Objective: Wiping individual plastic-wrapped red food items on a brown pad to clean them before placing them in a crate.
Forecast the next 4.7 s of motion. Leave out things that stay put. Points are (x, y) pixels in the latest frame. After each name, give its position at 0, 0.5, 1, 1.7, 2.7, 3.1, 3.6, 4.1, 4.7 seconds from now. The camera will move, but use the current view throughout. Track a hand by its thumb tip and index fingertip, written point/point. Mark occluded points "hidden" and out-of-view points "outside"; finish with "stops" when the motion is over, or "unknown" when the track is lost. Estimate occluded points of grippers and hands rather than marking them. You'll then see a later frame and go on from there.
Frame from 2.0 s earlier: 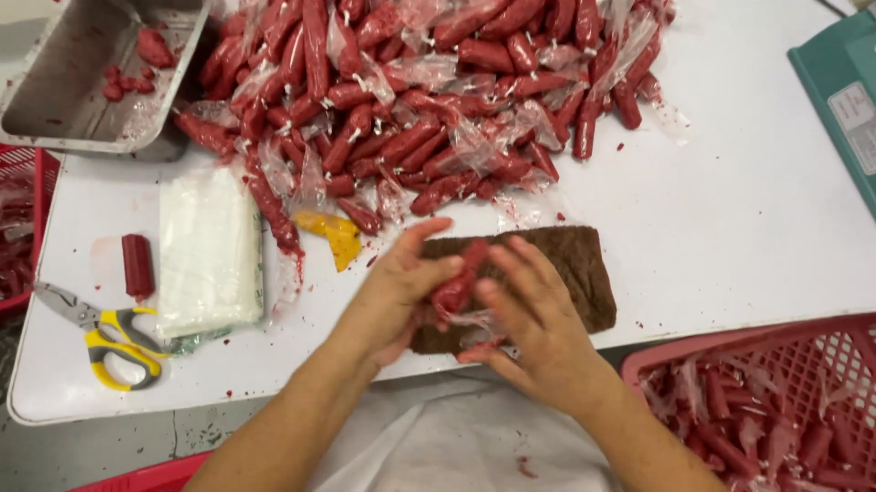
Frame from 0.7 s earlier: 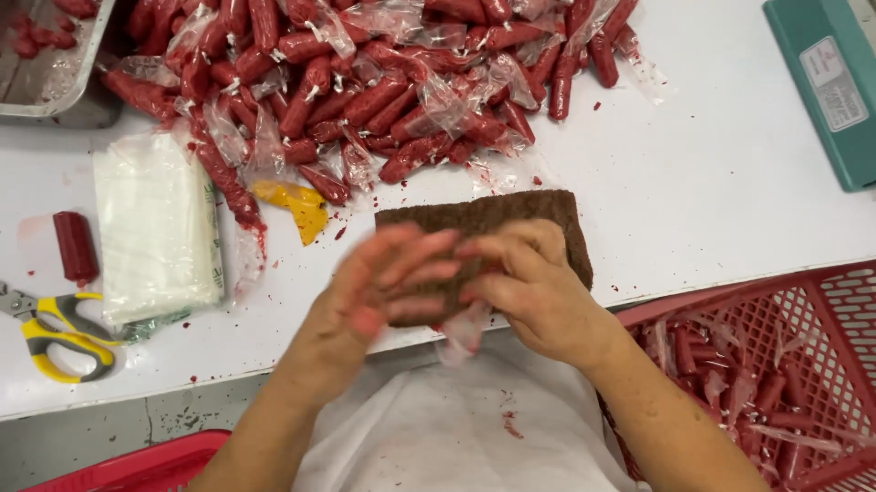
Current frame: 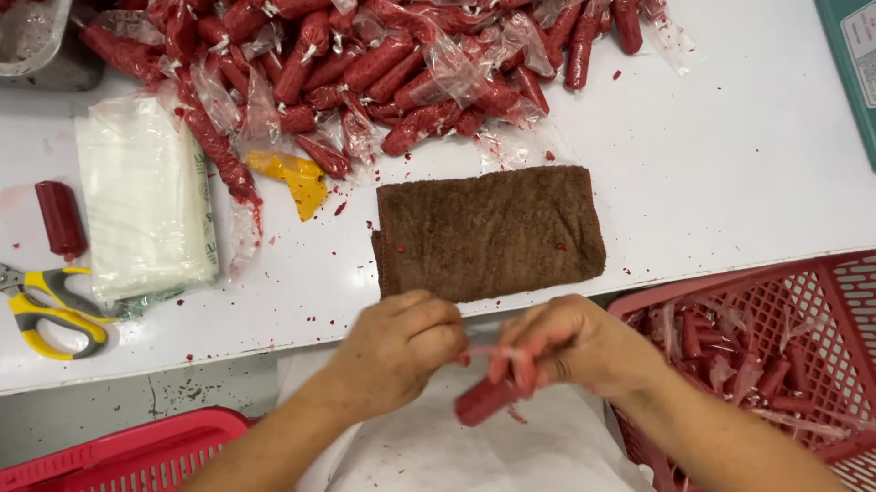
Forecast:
plastic-wrapped red sausage: (487, 398) (490, 264) (469, 267) (480, 253) (492, 283) (654, 372) hidden hidden hidden
plastic-wrapped red sausage: hidden hidden hidden hidden hidden hidden (550, 195) (551, 263) (478, 361)
left hand: (464, 346)/(458, 349) (501, 272)/(478, 285) (493, 311)/(464, 266) (504, 303)/(477, 232) (506, 274)/(517, 278) (577, 183)/(615, 148) (581, 113)/(579, 109) (451, 261)/(518, 265) (494, 336)/(506, 334)
right hand: (528, 379)/(518, 377) (493, 274)/(495, 269) (485, 281)/(464, 276) (480, 253)/(490, 237) (486, 288)/(480, 291) (643, 372)/(640, 368) (559, 163)/(540, 129) (545, 286)/(522, 279) (538, 341)/(522, 326)

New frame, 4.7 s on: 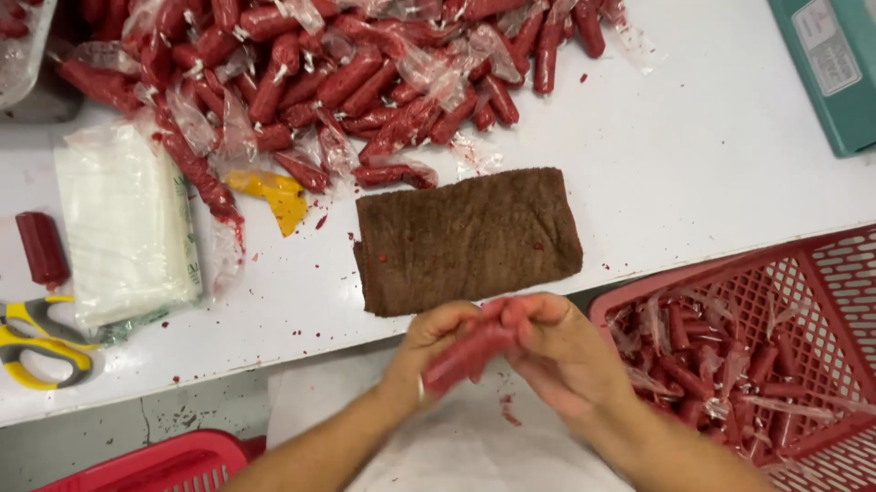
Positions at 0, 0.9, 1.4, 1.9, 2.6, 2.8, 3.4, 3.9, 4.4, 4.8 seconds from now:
plastic-wrapped red sausage: (465, 355) (473, 271) (462, 276) (466, 272) (477, 278) (479, 274) (493, 277) (489, 275) (495, 279) (487, 275)
left hand: (481, 331)/(493, 329) (493, 293)/(467, 269) (473, 274)/(444, 228) (480, 269)/(467, 251) (484, 282)/(467, 274) (486, 284)/(473, 275) (482, 273)/(475, 272) (466, 285)/(466, 276) (494, 284)/(486, 259) (504, 284)/(501, 255)
right hand: (521, 331)/(506, 318) (491, 290)/(468, 278) (470, 266)/(481, 256) (476, 269)/(484, 260) (484, 270)/(492, 281) (485, 269)/(489, 280) (486, 284)/(490, 262) (481, 269)/(488, 255) (506, 248)/(498, 246) (539, 217)/(537, 213)

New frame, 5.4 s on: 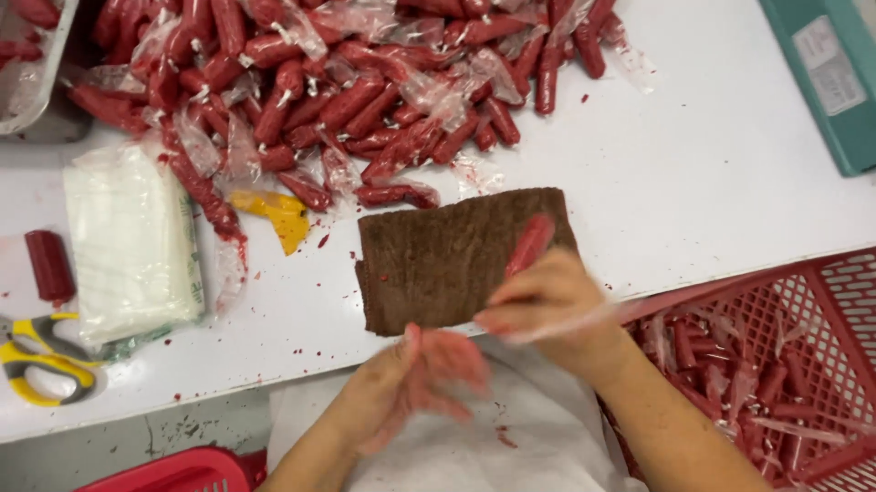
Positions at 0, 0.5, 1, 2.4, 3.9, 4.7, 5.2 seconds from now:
plastic-wrapped red sausage: (530, 246) (493, 426) (477, 330) (508, 343) hidden hidden hidden
plastic-wrapped red sausage: (394, 195) (394, 195) (394, 195) (394, 195) hidden (467, 296) (461, 284)
left hand: (428, 333)/(467, 338) (431, 356)/(444, 363) (480, 308)/(460, 305) (474, 285)/(475, 296) (452, 444)/(439, 443) (468, 292)/(458, 291) (480, 304)/(454, 283)
right hand: (492, 319)/(482, 316) (498, 375)/(496, 384) (481, 320)/(475, 328) (521, 360)/(510, 349) (493, 448)/(495, 452) (473, 324)/(468, 328) (472, 289)/(457, 277)

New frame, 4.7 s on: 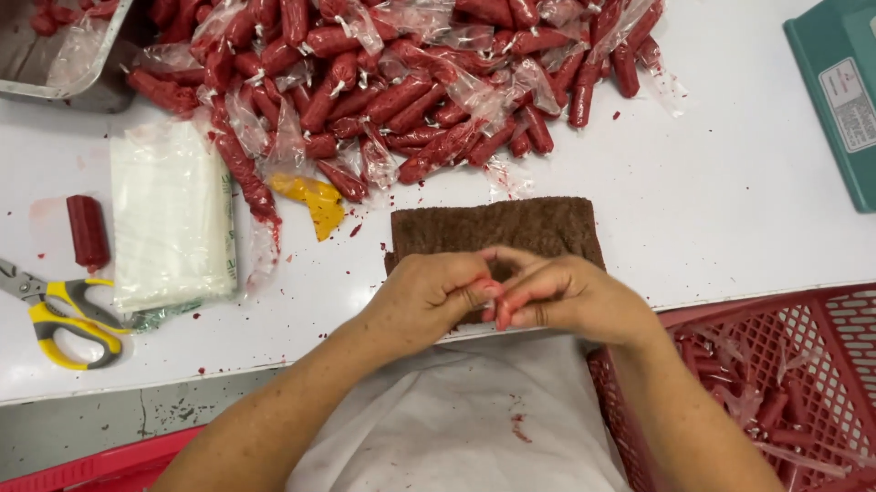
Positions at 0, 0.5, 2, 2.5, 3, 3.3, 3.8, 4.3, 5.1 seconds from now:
plastic-wrapped red sausage: (435, 153) (435, 153) (494, 253) (494, 264) (512, 260) (479, 301) (477, 407) (473, 257) (485, 295)
left hand: (502, 293)/(490, 291) (509, 307)/(483, 285) (497, 270)/(495, 229) (493, 209)/(501, 260) (536, 228)/(557, 242) (447, 305)/(483, 285) (459, 434)/(452, 450) (496, 297)/(505, 322) (506, 308)/(486, 284)
right hand: (503, 325)/(496, 328) (500, 293)/(486, 279) (554, 227)/(512, 225) (514, 285)/(504, 282) (521, 269)/(513, 279) (509, 286)/(486, 303) (498, 430)/(483, 440) (499, 288)/(497, 286) (489, 286)/(492, 282)

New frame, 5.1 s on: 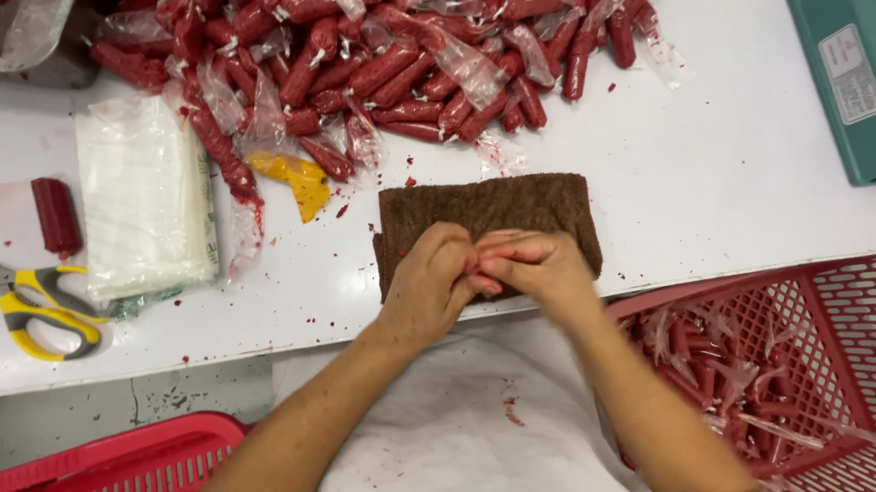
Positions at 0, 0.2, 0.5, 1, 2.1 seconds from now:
plastic-wrapped red sausage: (479, 273) (484, 270) (490, 291) hidden hidden
plastic-wrapped red sausage: (482, 118) (482, 118) (482, 118) hidden (517, 290)
left hand: (501, 287)/(480, 262) (487, 277)/(465, 240) (509, 270)/(514, 269) (487, 116)/(493, 111) (487, 334)/(517, 291)
right hand: (482, 265)/(486, 260) (479, 261)/(510, 239) (496, 277)/(490, 259) unknown

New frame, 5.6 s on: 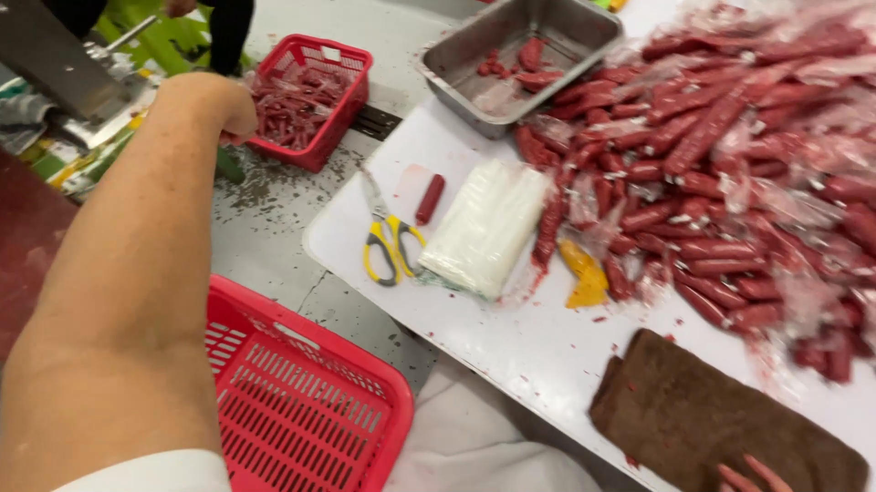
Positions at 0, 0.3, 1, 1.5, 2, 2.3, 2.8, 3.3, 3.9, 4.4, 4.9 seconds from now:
plastic-wrapped red sausage: hidden hidden (862, 380) (726, 478) (728, 479) (752, 465) (833, 462) (793, 481) outside (670, 459) outside
left hand: (222, 126)/(237, 108) (571, 231)/(587, 226) (842, 391)/(865, 377) (787, 441)/(783, 440) outside/(797, 457) (787, 480)/(810, 471) (847, 464)/(866, 464) (868, 470)/(849, 479) (798, 475)/(764, 491) (621, 479)/outside outside
right hand: (729, 485)/(719, 471) (689, 490)/(675, 468) outside/(754, 461) (728, 437)/(708, 438) outside (722, 468)/(698, 468) (809, 456)/(769, 451) outside outside outside/(621, 479) outside

